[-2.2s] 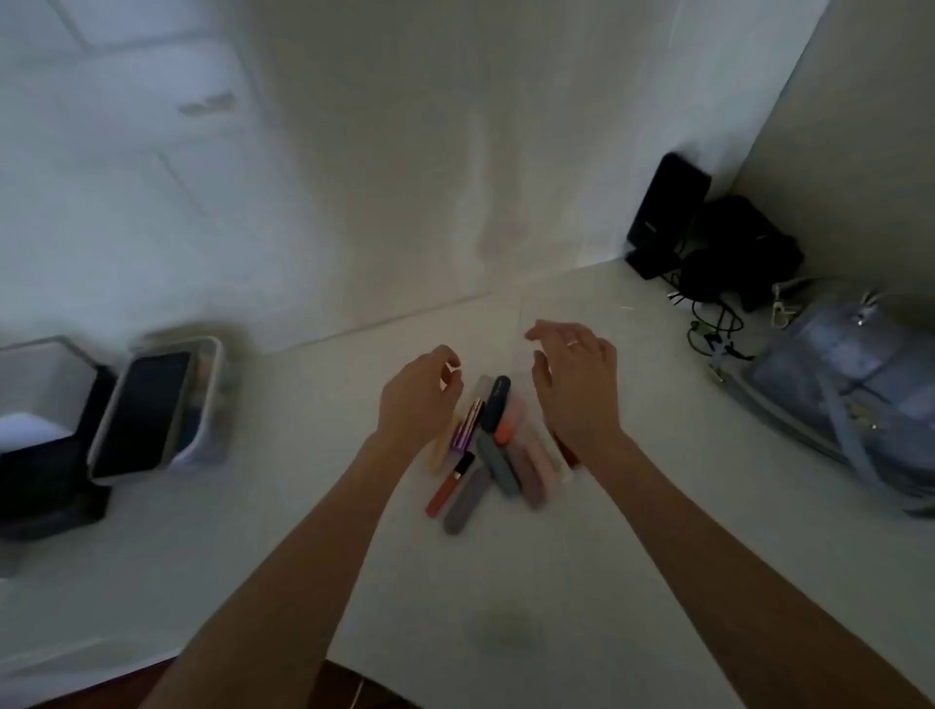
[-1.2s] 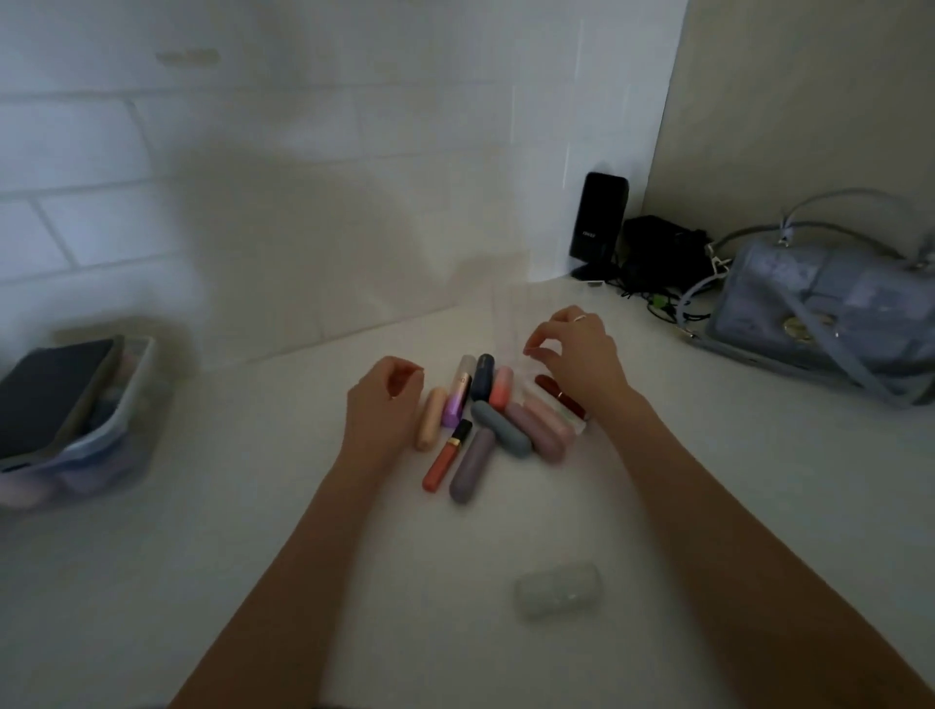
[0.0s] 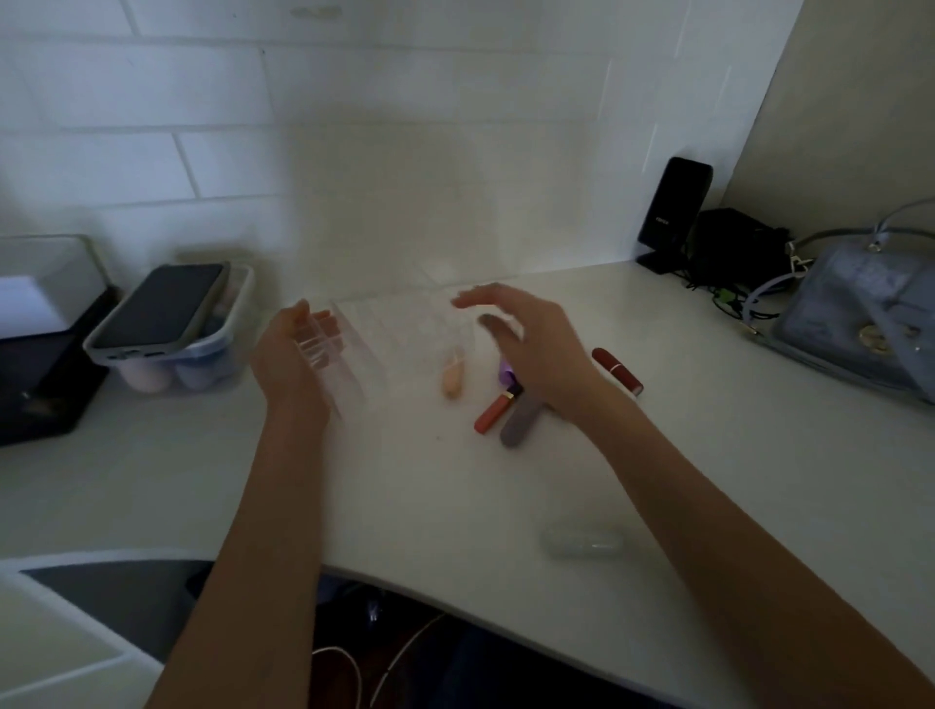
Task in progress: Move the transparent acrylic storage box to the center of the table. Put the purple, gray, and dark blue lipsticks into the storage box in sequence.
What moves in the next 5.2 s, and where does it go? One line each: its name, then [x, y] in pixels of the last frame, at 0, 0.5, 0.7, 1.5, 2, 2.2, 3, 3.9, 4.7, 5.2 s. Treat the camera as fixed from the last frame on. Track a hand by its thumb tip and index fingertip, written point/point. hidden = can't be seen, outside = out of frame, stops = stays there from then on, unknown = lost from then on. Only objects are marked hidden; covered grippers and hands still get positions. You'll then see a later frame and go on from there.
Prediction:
clear acrylic storage box: [394, 344] [367, 355] [371, 357] [416, 363] [430, 367] [443, 365] [456, 366] stops
metallic purple lipstick: [507, 374] [507, 374] [507, 374] [528, 351] [514, 330] [520, 315] [425, 266] [402, 293] [390, 295] [390, 295]
gray lipstick: [564, 382] [564, 382] [564, 382] [564, 382] [564, 382] [564, 382] [564, 382] [564, 382] [574, 386] [556, 340]
left hand: [308, 304]/[322, 310] [281, 320]/[285, 334] [291, 321]/[291, 330] [344, 326]/[363, 330] [363, 326]/[381, 329] [373, 321]/[392, 329] [379, 317]/[419, 319] [399, 298]/[427, 308] [407, 327]/[413, 308] [407, 322]/[413, 311]
right hand: [485, 317]/[455, 302] [446, 372]/[434, 357] [440, 380]/[434, 363] [513, 349]/[524, 330] [520, 327]/[519, 318] [521, 307]/[516, 304] [447, 250]/[447, 227] [420, 296]/[399, 252] [571, 356]/[559, 345] [549, 327]/[546, 337]

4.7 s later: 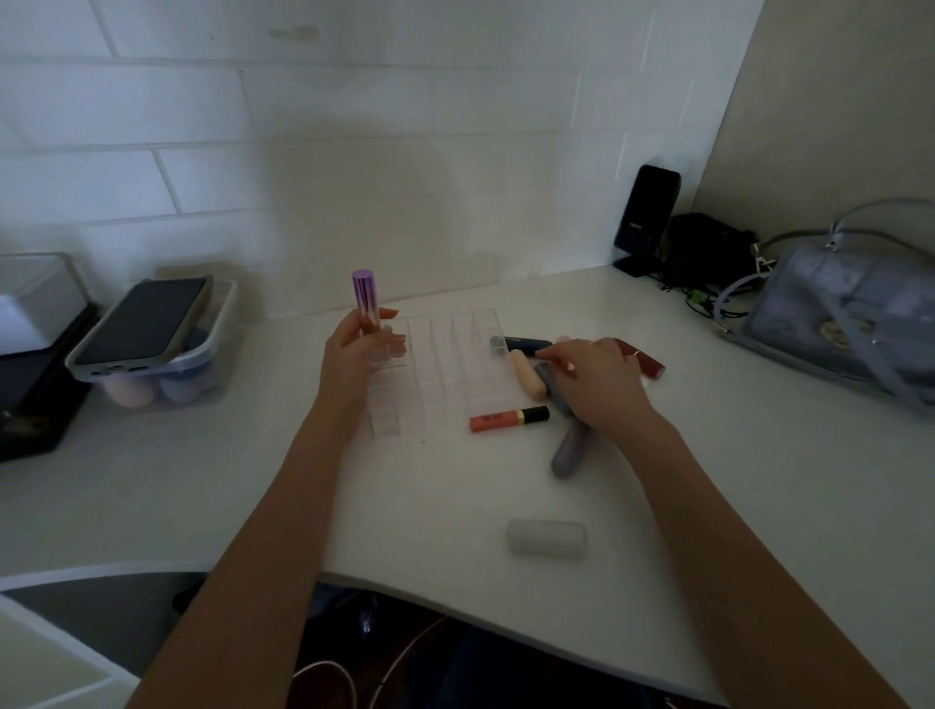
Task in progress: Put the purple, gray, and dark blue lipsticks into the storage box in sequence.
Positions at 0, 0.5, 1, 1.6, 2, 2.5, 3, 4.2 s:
gray lipstick: [554, 387] [534, 343] [464, 296] [398, 325] stops
dark blue lipstick: [523, 346] [523, 346] [523, 346] [523, 346] [522, 345] [521, 344] [498, 270] [440, 319]
left hand: [390, 335]/[395, 316] [390, 330]/[395, 319] [376, 335]/[385, 305] [383, 338]/[400, 328] [380, 337]/[396, 330] [380, 339]/[398, 331] [379, 337]/[397, 331] [380, 339]/[390, 335]
right hand: [550, 359]/[539, 348] [527, 331]/[525, 341] [457, 299]/[476, 278] [393, 319]/[405, 305] [471, 283]/[462, 281] [533, 346]/[532, 341] [518, 266]/[515, 242] [444, 323]/[441, 300]

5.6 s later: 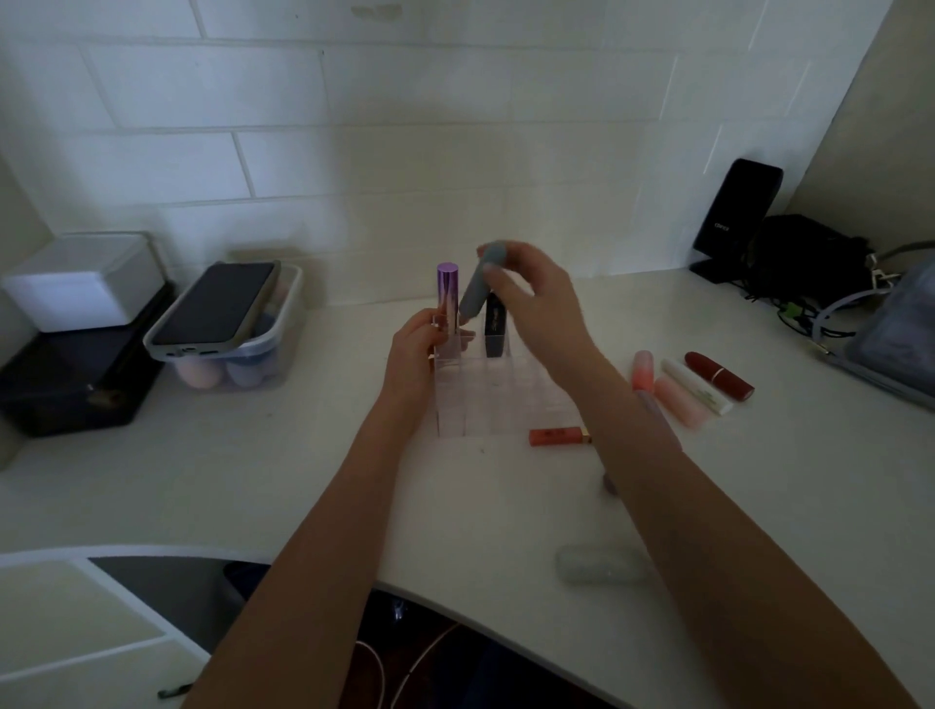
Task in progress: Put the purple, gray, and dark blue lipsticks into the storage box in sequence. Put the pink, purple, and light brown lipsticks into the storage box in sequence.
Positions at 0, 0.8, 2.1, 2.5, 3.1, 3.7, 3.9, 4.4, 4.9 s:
gray lipstick: [482, 281] [485, 293] [473, 321] stops
dusty mauve-pink lipstick: [660, 423] [660, 423] [660, 423] [610, 367] [533, 281] [528, 286] [530, 281] [541, 283] [519, 301]
left hand: [442, 334]/[464, 321] [442, 327]/[462, 321] [454, 333]/[454, 339] [450, 330]/[467, 316] [449, 328]/[454, 336] [447, 327]/[457, 334] [448, 324]/[462, 333] [451, 327]/[467, 326] [449, 326]/[460, 333]
right hand: [487, 263]/[482, 249] [471, 283]/[461, 250] [639, 400]/[657, 390] [604, 369]/[621, 377] [556, 267]/[570, 259] [535, 298]/[510, 284] [540, 284]/[510, 279] [532, 243]/[524, 299] [528, 284]/[528, 265]

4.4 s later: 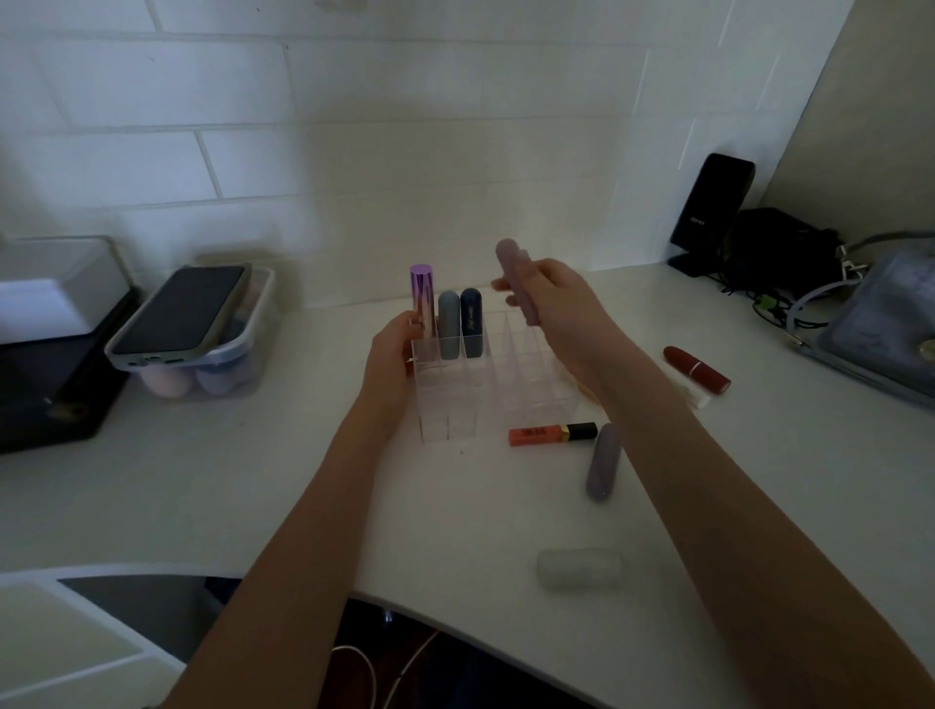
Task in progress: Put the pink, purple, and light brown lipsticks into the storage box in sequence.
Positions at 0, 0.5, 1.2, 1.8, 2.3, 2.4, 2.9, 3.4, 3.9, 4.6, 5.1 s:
dusty mauve-pink lipstick: [517, 281] [496, 300] [495, 315] stops
matte gray-purple lipstick: [603, 462] [603, 462] [603, 462] [603, 462] [593, 393] [581, 371] [557, 320] [526, 272] [517, 313] stops
light brown lipstick: [589, 382] [589, 382] [589, 382] [589, 382] [589, 382] [589, 382] [589, 382] [589, 382] [589, 382] [574, 351] [580, 324]
right hand: [506, 241]/[501, 297] [505, 282]/[504, 263] [617, 301]/[585, 288] [577, 388]/[606, 400] [589, 352]/[619, 358] [591, 338]/[607, 348] [560, 318]/[548, 321] [521, 295]/[531, 224] [549, 268]/[542, 258] [565, 327]/[564, 322] [584, 313]/[566, 287]

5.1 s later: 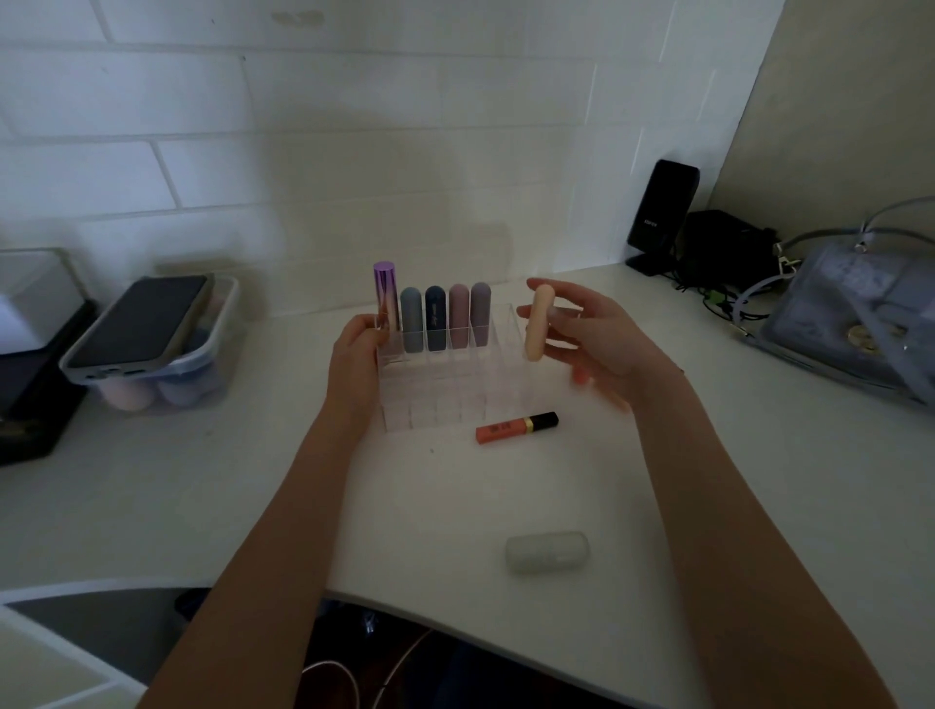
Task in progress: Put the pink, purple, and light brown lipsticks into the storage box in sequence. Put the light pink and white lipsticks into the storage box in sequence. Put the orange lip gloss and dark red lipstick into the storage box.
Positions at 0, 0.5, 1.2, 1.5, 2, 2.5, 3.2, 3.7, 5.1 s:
light brown lipstick: [539, 322] [532, 289] [502, 311] stops
coral and light pink lipstick: [580, 374] [580, 374] [580, 374] [580, 374] [566, 359] [520, 352] stops
slim white lipstick: [634, 373] [634, 373] [634, 373] hidden hidden hidden [613, 367] [522, 316] [388, 338]
right hand: [545, 312]/[527, 288] [538, 282]/[541, 257] [498, 298]/[503, 287] [617, 315]/[598, 303] [566, 374]/[570, 354] [552, 370]/[561, 365] [606, 371]/[612, 362] [525, 306]/[514, 280] [574, 337]/[572, 330]

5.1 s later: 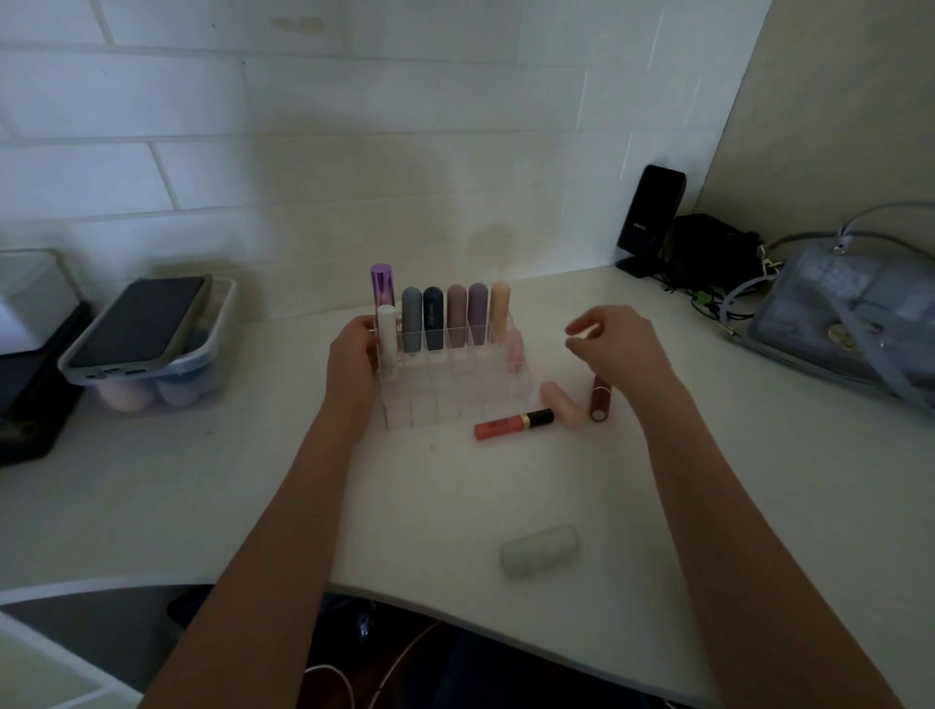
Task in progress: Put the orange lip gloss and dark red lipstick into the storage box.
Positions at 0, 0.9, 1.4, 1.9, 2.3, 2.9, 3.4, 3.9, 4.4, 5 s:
orange lip gloss with black cap: [514, 424] [514, 424] [506, 400] [431, 316] [417, 343] stops
dark red lipstick: [600, 398] [600, 398] [600, 398] [600, 398] [600, 398] [600, 398] [566, 361] [555, 337] [552, 358] [536, 345]
right hand: [568, 336]/[566, 330] [539, 388]/[541, 385] [530, 386]/[533, 382] [448, 301]/[438, 288] [416, 310]/[420, 310] [576, 338]/[581, 330] [550, 363]/[560, 351] [541, 339]/[555, 303] [544, 348]/[536, 326] [502, 356]/[509, 340]

